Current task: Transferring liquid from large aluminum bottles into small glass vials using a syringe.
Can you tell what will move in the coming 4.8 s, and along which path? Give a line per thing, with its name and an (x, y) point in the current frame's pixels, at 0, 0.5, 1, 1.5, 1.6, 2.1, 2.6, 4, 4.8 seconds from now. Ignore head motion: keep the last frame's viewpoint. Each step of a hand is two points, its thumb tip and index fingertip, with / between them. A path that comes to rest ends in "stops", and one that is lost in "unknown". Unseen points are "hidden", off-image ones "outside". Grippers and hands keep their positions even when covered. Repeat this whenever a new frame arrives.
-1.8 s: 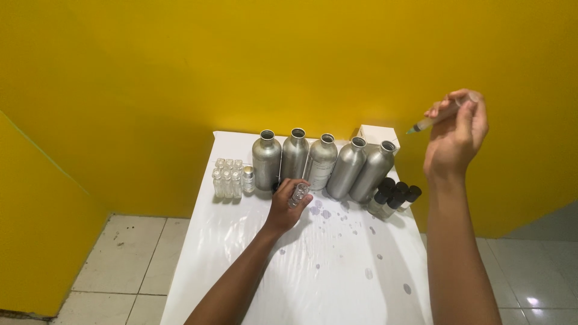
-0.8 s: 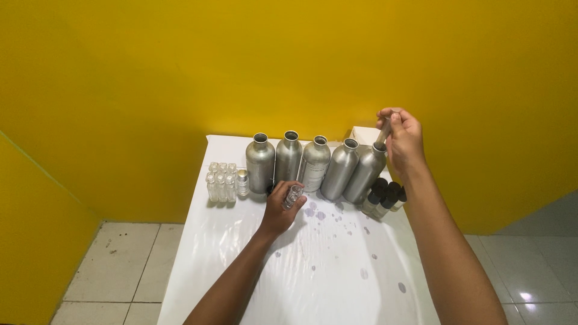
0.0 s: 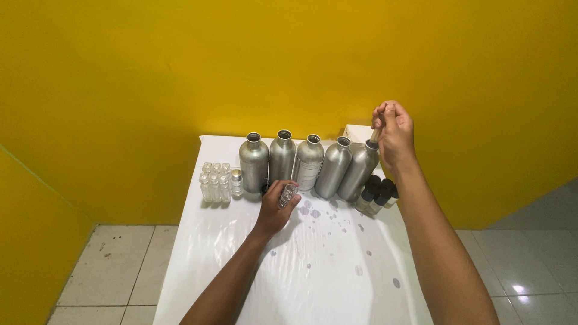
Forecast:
clear syringe with green needle hub: (377, 132) (393, 110) (368, 166) (346, 180) stops
right hand: (390, 102)/(381, 107) (410, 85)/(398, 89) (412, 159)/(379, 173) (381, 170)/(357, 187) (378, 172)/(355, 188) (377, 172)/(354, 188) (378, 173)/(356, 188) (375, 170)/(356, 186) (378, 172)/(360, 184)

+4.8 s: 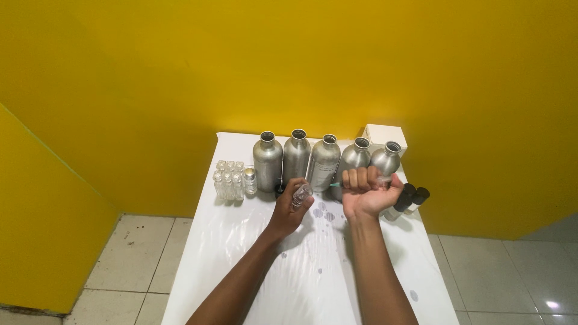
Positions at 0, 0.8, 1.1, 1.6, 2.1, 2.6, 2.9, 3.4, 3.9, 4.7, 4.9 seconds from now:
clear syringe with green needle hub: (365, 181) (428, 125) (402, 135) (400, 135) (399, 135) (396, 137) (402, 134) (449, 123) (362, 193) (357, 197) (355, 197)
left hand: (314, 197)/(309, 185) (295, 188)/(306, 189) (293, 187)/(306, 191) (292, 186)/(306, 195) (293, 186)/(307, 196) (294, 185)/(308, 194) (296, 187)/(310, 195) (305, 193)/(304, 184) (312, 199)/(309, 189) (313, 203)/(311, 190) (315, 204)/(312, 188)
right hand: (398, 175)/(378, 188) (448, 106)/(436, 102) (418, 114)/(406, 112) (416, 107)/(402, 111) (416, 105)/(404, 109) (408, 108)/(398, 116) (419, 103)/(406, 110) (504, 118)/(467, 97) (400, 194)/(372, 204) (391, 195)/(367, 206) (390, 195)/(367, 206)

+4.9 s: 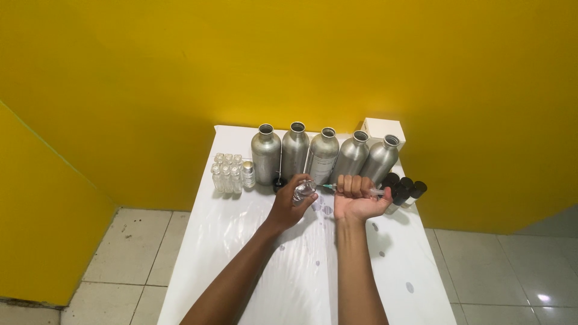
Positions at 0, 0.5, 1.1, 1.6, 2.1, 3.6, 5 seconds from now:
clear syringe with green needle hub: (357, 190) (357, 190) (355, 190) (368, 186) (370, 186) (385, 105) (368, 122)
small clear glass vial: (303, 190) (303, 191) (302, 191) (293, 186) stops
left hand: (317, 196)/(313, 181) (315, 194)/(312, 183) (317, 195)/(311, 189) (281, 176)/(299, 178) (279, 175)/(298, 180) (276, 171)/(298, 181) (281, 178)/(297, 180)
right hand: (392, 188)/(369, 199) (389, 187)/(370, 197) (386, 183)/(370, 196) (403, 185)/(383, 196) (404, 188)/(384, 194) (406, 83)/(400, 80) (377, 96)/(367, 99)

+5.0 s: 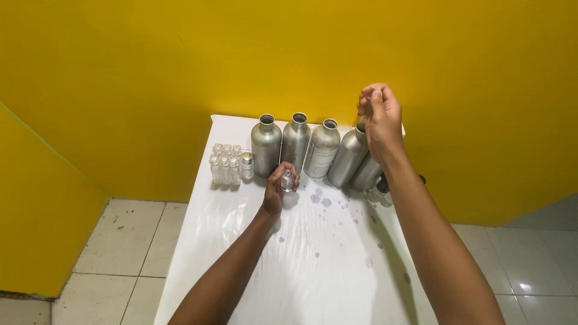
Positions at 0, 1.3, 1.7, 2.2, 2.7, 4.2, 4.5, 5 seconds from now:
clear syringe with green needle hub: (367, 115) (369, 107) (409, 86) (369, 167) (362, 174) (360, 175) stops
small clear glass vial: (287, 181) (288, 181) (291, 179) (298, 179) (301, 181) stops
left hand: (279, 171)/(294, 173) (283, 174)/(296, 175) (286, 172)/(297, 169) (301, 178)/(307, 172) (306, 182)/(310, 174) (315, 192)/(313, 174) (311, 183)/(313, 174) (311, 181)/(315, 174)
right hand: (376, 89)/(366, 91) (384, 72)/(374, 81) (458, 71)/(423, 66) (406, 158)/(380, 174) (396, 167)/(373, 182) (392, 166)/(375, 181) stops

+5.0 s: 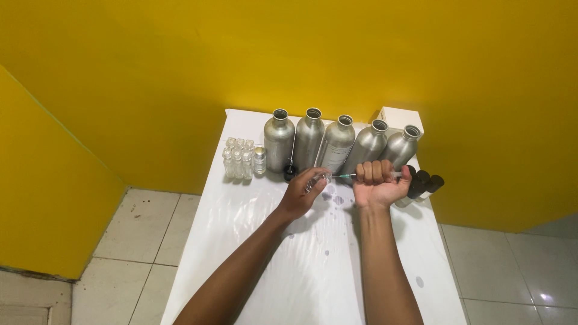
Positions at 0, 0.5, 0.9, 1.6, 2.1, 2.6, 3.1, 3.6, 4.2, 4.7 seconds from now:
clear syringe with green needle hub: (374, 175) (373, 175) (371, 176) (418, 99) (387, 110) (386, 111) (384, 107) (385, 111) (386, 111) (390, 108)
small clear glass vial: (316, 182) (318, 181) (318, 178) (303, 173) stops
left hand: (325, 180)/(329, 173) (322, 178)/(328, 167) (323, 178)/(329, 166) (289, 161)/(310, 165) (295, 165)/(314, 171) (297, 169)/(314, 171) (296, 167)/(312, 172) (296, 166)/(314, 172) stops
right hand: (408, 168)/(392, 182) (408, 168)/(391, 181) (405, 168)/(390, 181) (441, 83)/(425, 87) (399, 94)/(389, 88) (395, 85)/(384, 91) (400, 80)/(388, 87) (398, 82)/(389, 92) (398, 83)/(386, 93) (413, 75)/(398, 84)

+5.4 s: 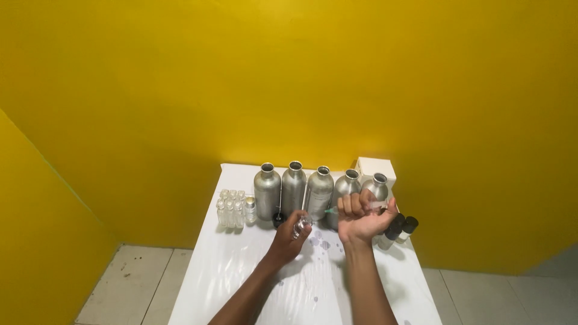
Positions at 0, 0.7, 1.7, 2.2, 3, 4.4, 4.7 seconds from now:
clear syringe with green needle hub: (361, 208) (358, 213) (356, 218) (356, 218) (357, 218) (352, 217) (353, 214)
left hand: (310, 225)/(309, 220) (311, 227)/(309, 225) (314, 237)/(311, 221) (315, 236)/(312, 223) (308, 228)/(312, 222) stops
right hand: (397, 198)/(370, 211) (389, 204)/(366, 217) (386, 209)/(368, 221) (384, 209)/(368, 221) (383, 209)/(367, 220) stops

